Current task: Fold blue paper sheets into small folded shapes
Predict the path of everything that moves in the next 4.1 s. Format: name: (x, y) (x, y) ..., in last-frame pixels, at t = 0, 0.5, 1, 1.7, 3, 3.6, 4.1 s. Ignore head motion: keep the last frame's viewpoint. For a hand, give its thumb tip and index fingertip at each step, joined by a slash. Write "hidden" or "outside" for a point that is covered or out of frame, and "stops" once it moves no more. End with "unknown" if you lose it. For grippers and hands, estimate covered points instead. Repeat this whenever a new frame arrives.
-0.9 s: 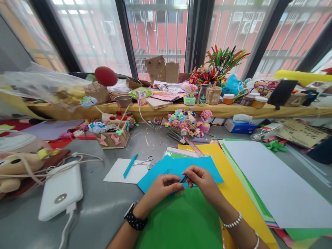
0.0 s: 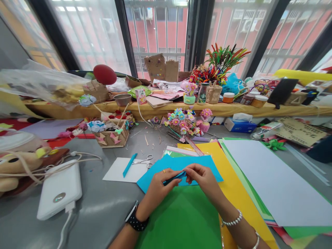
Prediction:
folded blue paper strip: (175, 178) (174, 175) (172, 179) (169, 169) stops
left hand: (181, 180)/(185, 174) (177, 175)/(181, 176) (179, 178)/(182, 181) (178, 175)/(175, 175) (178, 175)/(172, 170) (179, 177)/(173, 171) (179, 178)/(174, 168)
right hand: (186, 169)/(184, 174) (183, 172)/(181, 172) (181, 177)/(182, 179) (180, 173)/(183, 183) (179, 177)/(180, 187) (181, 177)/(180, 181) (182, 178)/(179, 179)

